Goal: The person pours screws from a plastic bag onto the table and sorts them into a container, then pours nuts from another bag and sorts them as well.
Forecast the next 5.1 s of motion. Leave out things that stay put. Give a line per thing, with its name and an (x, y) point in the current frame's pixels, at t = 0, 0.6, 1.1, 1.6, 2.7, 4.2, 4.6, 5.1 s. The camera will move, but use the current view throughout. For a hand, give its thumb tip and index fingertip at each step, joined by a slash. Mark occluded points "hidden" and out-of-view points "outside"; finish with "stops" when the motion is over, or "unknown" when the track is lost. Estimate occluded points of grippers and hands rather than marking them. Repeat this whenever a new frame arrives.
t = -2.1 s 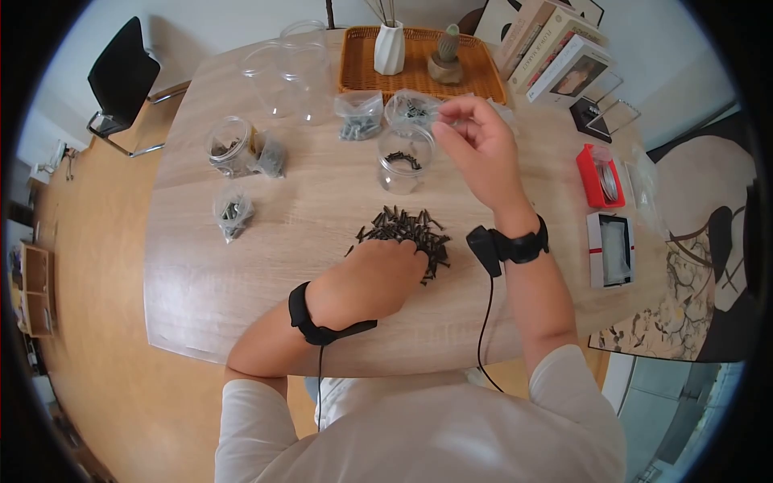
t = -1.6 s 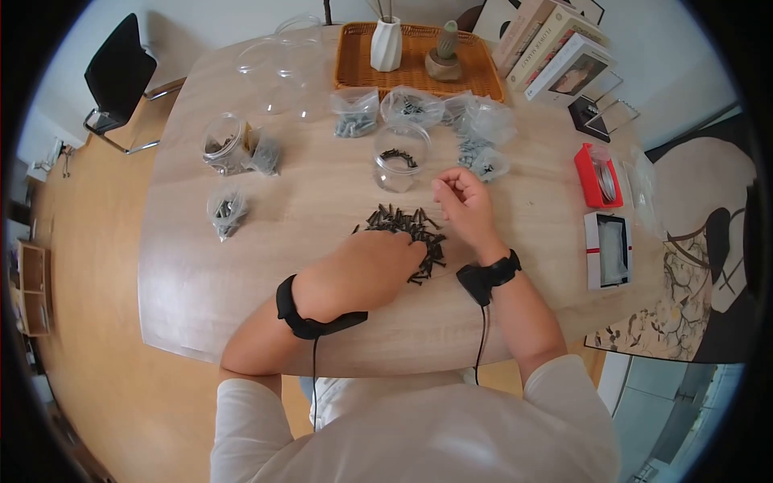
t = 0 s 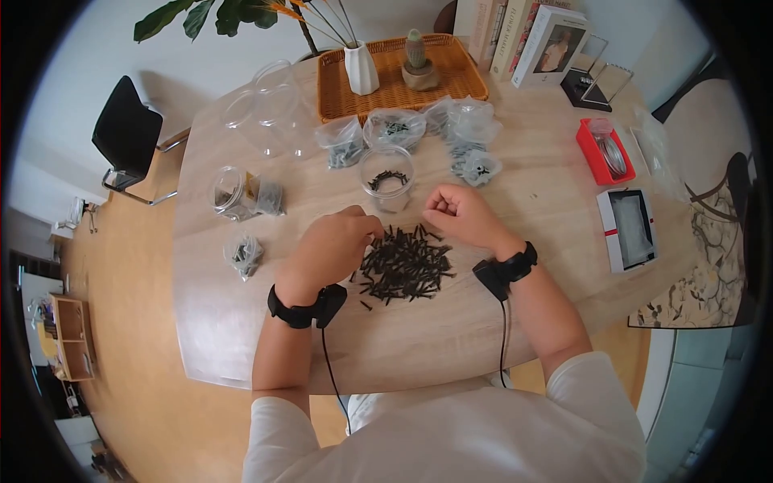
left hand: (367, 236)/(377, 235) (357, 285)/(353, 260) (359, 303)/(365, 301) (366, 291)/(367, 289) (377, 229)/(374, 224) (382, 234)/(385, 223) (380, 237)/(381, 225) (377, 238)/(373, 230)
right hand: (425, 215)/(430, 214) (431, 240)/(443, 233) (439, 236)/(444, 236) (437, 234)/(442, 232) (437, 235)/(442, 234) (419, 228)/(423, 224) (422, 235)/(423, 227) (420, 238)/(423, 231)

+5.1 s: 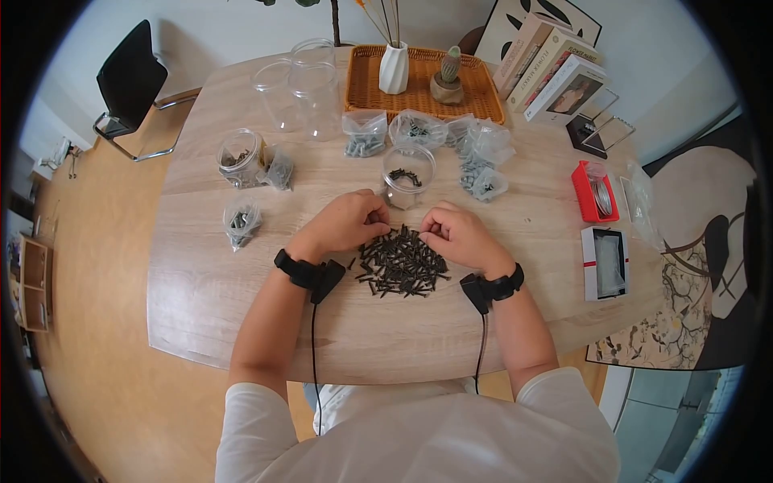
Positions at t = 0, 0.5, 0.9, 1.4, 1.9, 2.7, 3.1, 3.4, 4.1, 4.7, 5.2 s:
black screw: (390, 229) (377, 196) hidden hidden hidden hidden hidden hidden hidden hidden hidden
black screw: hidden hidden hidden (394, 227) (392, 229) (383, 210) (373, 213) (373, 205) hidden hidden hidden
black screw: hidden hidden hidden (419, 235) (419, 232) (461, 166) hidden hidden hidden hidden hidden
left hand: (384, 231)/(381, 222) (394, 203)/(388, 200) (378, 170)/(375, 160) (387, 232)/(383, 222) (386, 229)/(381, 222) (381, 206)/(386, 209) (377, 197)/(383, 205) (373, 195)/(380, 199) (379, 174)/(380, 151) (372, 236)/(374, 218) (366, 234)/(372, 214)
right hand: (425, 238)/(428, 232) (423, 236)/(428, 230) (425, 239)/(428, 233) (426, 239)/(428, 234) (427, 231)/(427, 226) (461, 176)/(462, 161) (437, 195)/(438, 190) (429, 209)/(433, 210) (428, 210)/(432, 211) (429, 209)/(433, 209) (435, 238)/(440, 235)

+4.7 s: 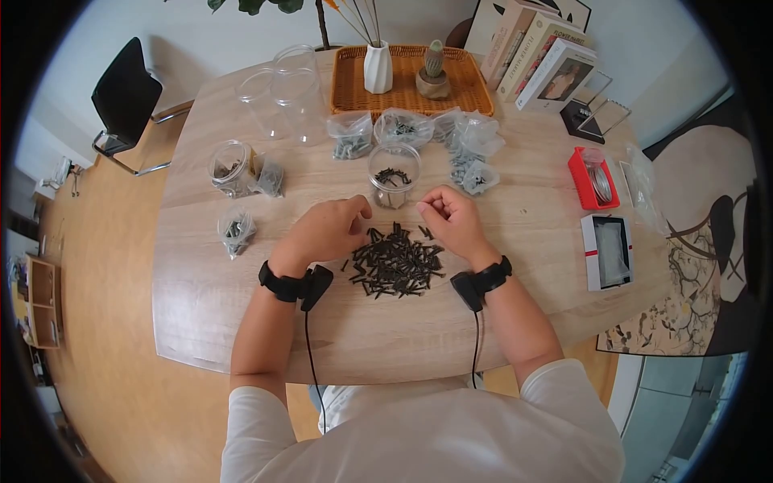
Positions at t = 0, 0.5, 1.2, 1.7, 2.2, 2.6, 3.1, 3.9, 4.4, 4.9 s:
black screw: (429, 233) (428, 230) (437, 207) hidden hidden hidden hidden hidden hidden hidden
black screw: hidden hidden hidden hidden hidden hidden (346, 243) (357, 204) (365, 176) hidden
left hand: (362, 237)/(363, 219) (357, 236)/(363, 216) (356, 237)/(358, 211) (358, 238)/(360, 209) (351, 233)/(361, 208) (365, 177)/(353, 152) (344, 217)/(353, 211) (348, 241)/(351, 228) (369, 182)/(369, 169) (359, 202)/(361, 194)
right hand: (419, 207)/(424, 207) (427, 236)/(432, 232) (428, 215)/(432, 213) (434, 174)/(435, 172) (427, 183)/(430, 193) (428, 181)/(432, 190) (421, 186)/(427, 190) (420, 232)/(420, 228) stops

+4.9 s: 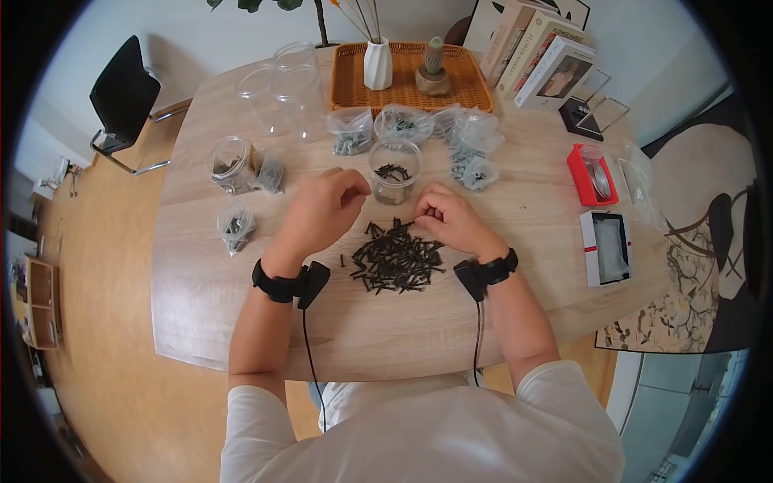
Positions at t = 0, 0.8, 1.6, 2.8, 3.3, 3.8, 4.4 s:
black screw: (409, 223) (410, 222) (417, 158) hidden hidden hidden hidden
left hand: (360, 197)/(362, 189) (364, 225)/(364, 217) (363, 224)/(362, 215) (359, 207)/(366, 199) (377, 171)/(375, 146) (353, 204)/(355, 192) (337, 261)/(334, 242)
right hand: (419, 222)/(422, 218) (419, 222)/(421, 218) (426, 164)/(428, 160) (411, 203)/(413, 199) (411, 204)/(414, 202) (411, 203)/(413, 201) (418, 215)/(418, 207)

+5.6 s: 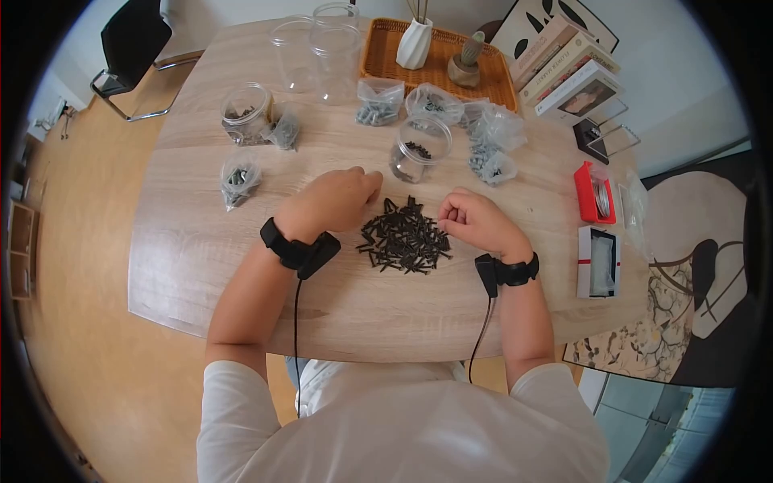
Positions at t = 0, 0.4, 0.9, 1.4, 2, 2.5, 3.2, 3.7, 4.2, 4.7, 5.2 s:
black screw: hidden (368, 201) (369, 202) (369, 203) (408, 160) hidden hidden hidden hidden hidden hidden
black screw: (436, 222) (436, 219) (442, 120) hidden hidden hidden hidden hidden hidden hidden hidden
black screw: hidden hidden hidden hidden hidden hidden hidden (441, 254) (444, 247) (464, 193) hidden
left hand: (360, 204)/(366, 197) (354, 200)/(364, 192) (354, 202)/(364, 195) (353, 205)/(365, 197) (394, 163)/(401, 157) (397, 135)/(403, 125) (381, 200)/(388, 193) (359, 236)/(357, 211) (364, 250)/(358, 217) (420, 267)/(424, 261) (416, 267)/(416, 263)
right hand: (442, 225)/(445, 222) (446, 222)/(446, 218) (452, 130)/(452, 127) (444, 174)/(443, 177) (446, 174)/(446, 178) (446, 174)/(446, 178) (452, 235)/(454, 225) (448, 260)/(457, 248) (451, 252)/(456, 247) (463, 200)/(467, 199) (457, 146)/(459, 150)

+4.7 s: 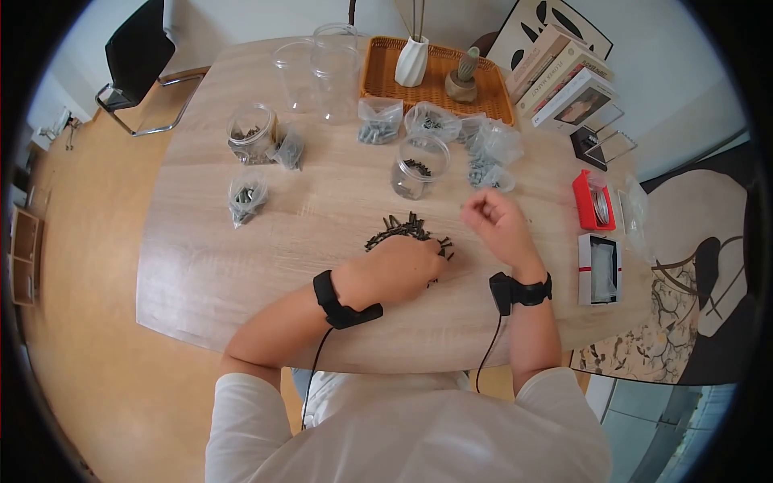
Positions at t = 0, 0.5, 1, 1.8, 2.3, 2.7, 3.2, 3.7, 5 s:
left hand: (422, 281)/(426, 274) (418, 281)/(418, 277) (419, 280)/(418, 275) (435, 155)/(430, 147) (427, 286)/(432, 279) (427, 292)/(426, 286) (441, 266)/(442, 258) (412, 146)/(414, 128) (385, 223)/(388, 215)
right hand: (461, 214)/(465, 213) (454, 163)/(456, 166) (450, 193)/(450, 199) (451, 194)/(451, 199) (450, 193)/(451, 199) (449, 194)/(450, 200) (450, 194)/(451, 199) (449, 195)/(449, 200) (447, 235)/(446, 230)

